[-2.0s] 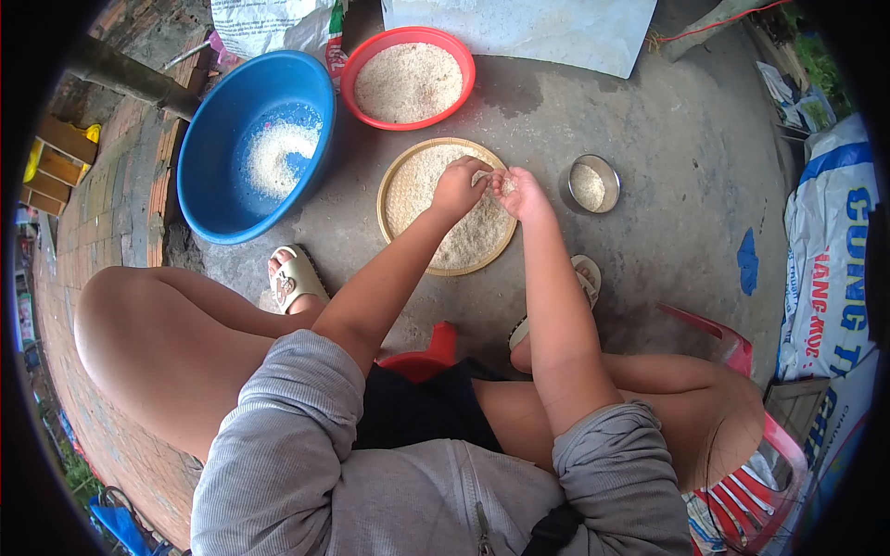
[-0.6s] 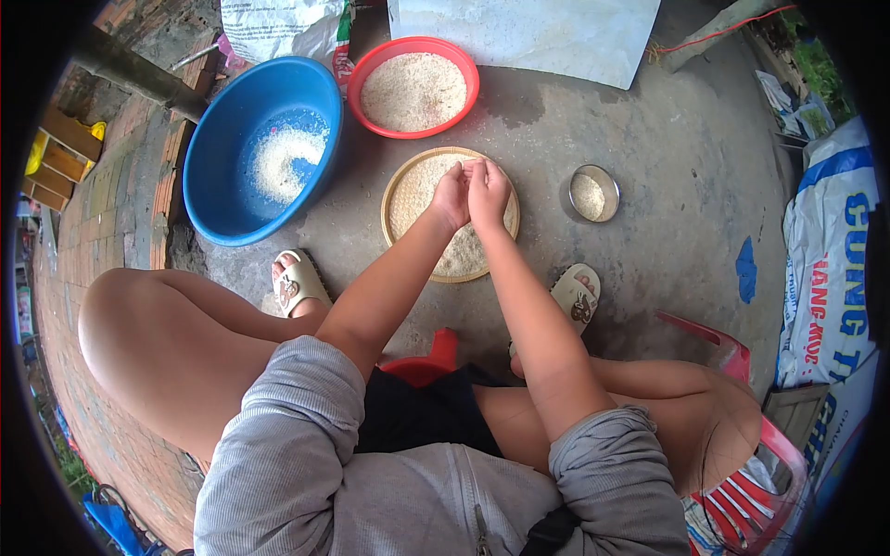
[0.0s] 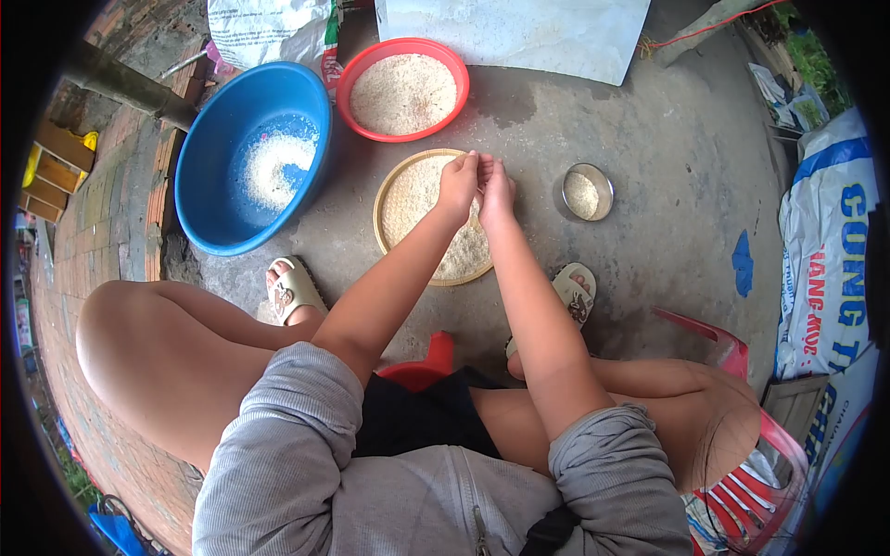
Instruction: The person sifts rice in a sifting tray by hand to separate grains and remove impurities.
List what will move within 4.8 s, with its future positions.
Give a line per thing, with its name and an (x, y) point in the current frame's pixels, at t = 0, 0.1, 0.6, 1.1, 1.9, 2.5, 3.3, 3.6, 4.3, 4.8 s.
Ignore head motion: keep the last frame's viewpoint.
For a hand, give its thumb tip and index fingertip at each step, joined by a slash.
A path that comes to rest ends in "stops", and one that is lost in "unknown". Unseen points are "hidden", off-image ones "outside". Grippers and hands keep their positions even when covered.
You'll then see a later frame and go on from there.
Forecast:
round woven sifting tray: (442, 217) (442, 217) (442, 217) (444, 217) (461, 198) (475, 133) (464, 114) (495, 111) (420, 118) (421, 133)
left hand: (474, 156)/(488, 161) (498, 167)/(500, 166) (464, 147)/(458, 136) (384, 202)/(375, 204) (393, 180)/(387, 182) (392, 114)/(390, 115) (368, 85)/(376, 88) (405, 71)/(410, 73) (336, 91)/(347, 95) (339, 112)/(348, 114)
right hand: (499, 156)/(483, 157) (495, 160)/(477, 159) (599, 166)/(583, 162) (506, 212)/(517, 213) (535, 196)/(538, 200) (574, 141)/(571, 142) (565, 101)/(557, 112) (591, 111)/(579, 116) (527, 101)/(518, 111) (519, 112)/(512, 124)

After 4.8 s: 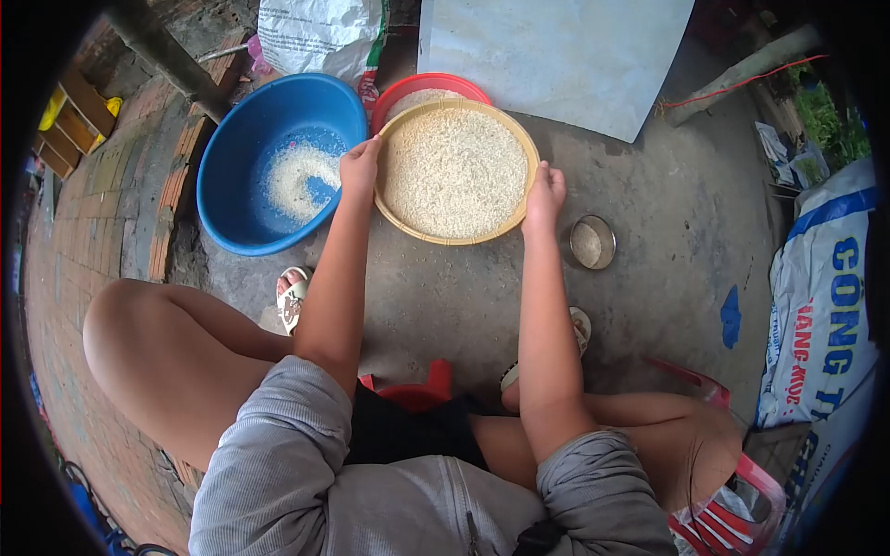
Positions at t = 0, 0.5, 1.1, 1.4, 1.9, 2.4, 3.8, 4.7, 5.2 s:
round woven sifting tray: (456, 171) (482, 254) (469, 252) (467, 252) (467, 253) (467, 253) (467, 253) (466, 253) (458, 239)
left hand: (379, 137)/(386, 140) (421, 226)/(415, 229) (432, 225)/(436, 210) (460, 256)/(464, 247) (471, 282)/(478, 278) (448, 233)/(449, 218) (490, 260)/(494, 253) (413, 231)/(404, 227) (397, 216)/(393, 219)
right hand: (544, 163)/(536, 173) (550, 254)/(547, 264) (532, 254)/(530, 263) (532, 256)/(531, 263) (513, 235)/(512, 236) (501, 227)/(485, 226) (500, 238)/(492, 237) (533, 245)/(543, 242) (524, 234)/(525, 236)

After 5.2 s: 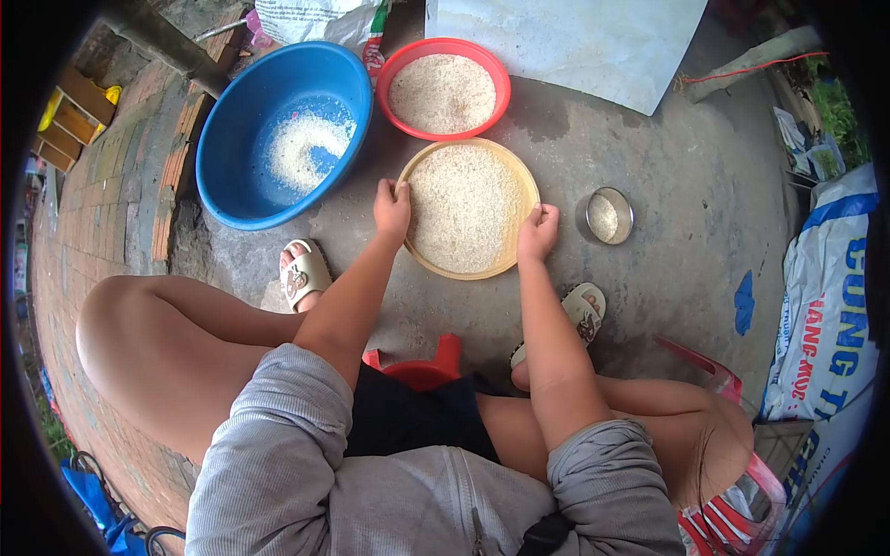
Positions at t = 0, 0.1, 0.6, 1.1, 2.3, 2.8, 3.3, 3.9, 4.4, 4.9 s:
round woven sifting tray: (469, 208) (491, 204) (500, 143) (378, 58) (254, 125) (290, 101) (366, 103) (495, 93) (602, 138) (670, 198)
left hand: (404, 184)/(400, 187) (432, 182)/(425, 180) (423, 122)/(429, 114) (296, 85)/(298, 75) (218, 168)/(221, 159) (232, 131)/(237, 118) (298, 108)/(306, 87) (457, 121)/(463, 107) (591, 143)/(600, 138) (596, 162)/(599, 159)
right hand: (538, 205)/(539, 207) (560, 205)/(561, 208) (582, 158)/(560, 145) (483, 89)/(472, 88) (359, 84)/(333, 93) (381, 54)/(365, 61) (457, 61)/(436, 64) (588, 110)/(564, 99) (666, 186)/(650, 167) (691, 254)/(687, 232)

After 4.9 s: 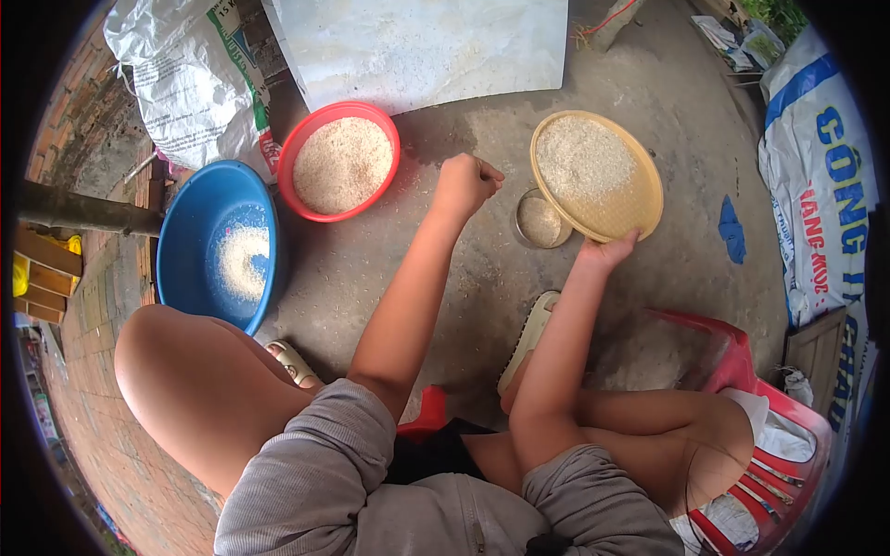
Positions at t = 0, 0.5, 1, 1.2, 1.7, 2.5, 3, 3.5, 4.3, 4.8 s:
round woven sifting tray: (597, 177) (586, 161) (513, 153) (526, 160) (623, 187) (293, 163) (181, 283) (146, 285) (318, 330) (429, 328)
red plastic basin of rice: (339, 161) (339, 161) (339, 161) (339, 161) (339, 161) (339, 161) (339, 161) (339, 161) (393, 147) (476, 125)
left hand: (494, 182)/(497, 176) (486, 145)/(489, 138) (490, 184)/(499, 178) (511, 184)/(519, 181) (548, 211)/(548, 198) (226, 210)/(235, 192) (146, 316)/(138, 313) (137, 319)/(115, 302) (278, 278)/(287, 267) (395, 287)/(392, 278)
right hand: (640, 228)/(630, 203) (636, 221)/(626, 193) (591, 196)/(569, 171) (597, 202)/(577, 177) (655, 244)/(650, 216) (374, 153)/(357, 147) (253, 288)/(254, 258) (285, 254)/(313, 238) (429, 175)/(433, 175) (489, 174)/(493, 173)

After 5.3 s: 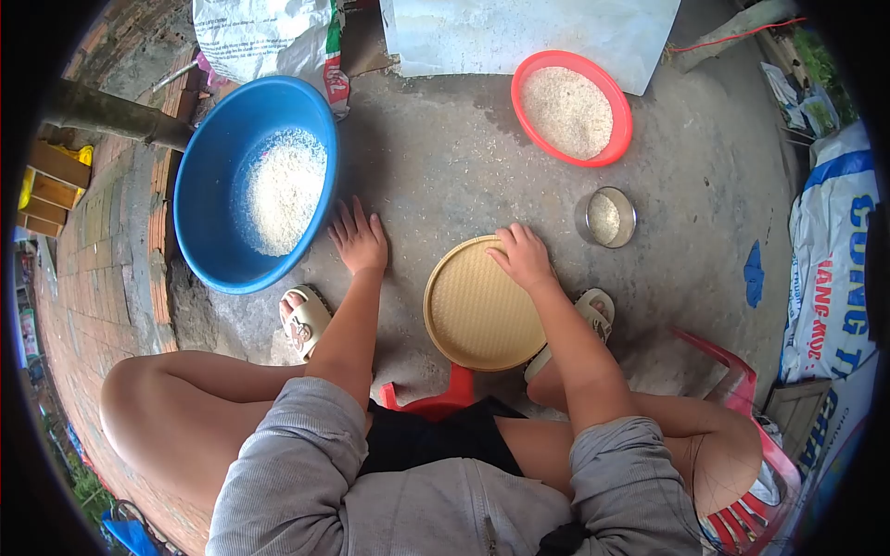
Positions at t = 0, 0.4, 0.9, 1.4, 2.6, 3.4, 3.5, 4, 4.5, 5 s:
round woven sifting tray: (489, 302) (519, 168) (487, 82) (669, 104) (698, 181) (664, 233) stops
small steel bowl: (606, 217) (606, 217) (606, 217) (606, 217) (606, 217) (607, 216) (608, 215) (616, 196) stops
left hand: (376, 216)/(356, 198) (432, 202)/(419, 174) (492, 235)/(491, 202) (497, 187)/(496, 157) (556, 246)/(572, 222) (537, 244)/(539, 215) (547, 270)/(558, 242) (472, 218)/(466, 190) (413, 217)/(397, 195) (445, 218)/(427, 190)
right hand: (491, 250)/(503, 238) (578, 130)/(588, 138) (540, 125)/(534, 120) (671, 162)/(660, 148) (687, 225)/(681, 207) (618, 235)/(626, 244) (620, 233)/(617, 235) (609, 236)/(618, 238) (533, 204)/(550, 182) (508, 194)/(518, 167)

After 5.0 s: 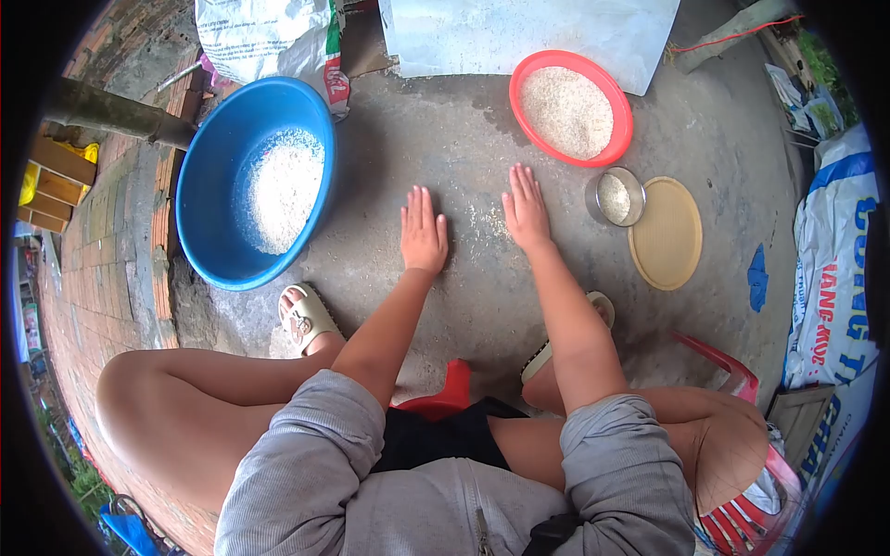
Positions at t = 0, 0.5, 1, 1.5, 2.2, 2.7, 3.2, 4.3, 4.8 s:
left hand: (442, 217)/(424, 190) (478, 205)/(476, 174) (421, 202)/(410, 174) (496, 273)/(506, 244) (400, 224)/(389, 203) (399, 225)/(389, 203) (402, 231)/(391, 207) (486, 298)/(492, 271) (475, 290)/(483, 283)
right hand: (505, 194)/(515, 166) (502, 220)/(514, 192) (445, 252)/(450, 218) (512, 235)/(529, 210) (476, 271)/(481, 246) (464, 281)/(456, 264) (472, 278)/(465, 272) (515, 249)/(507, 226) (511, 247)/(507, 228)

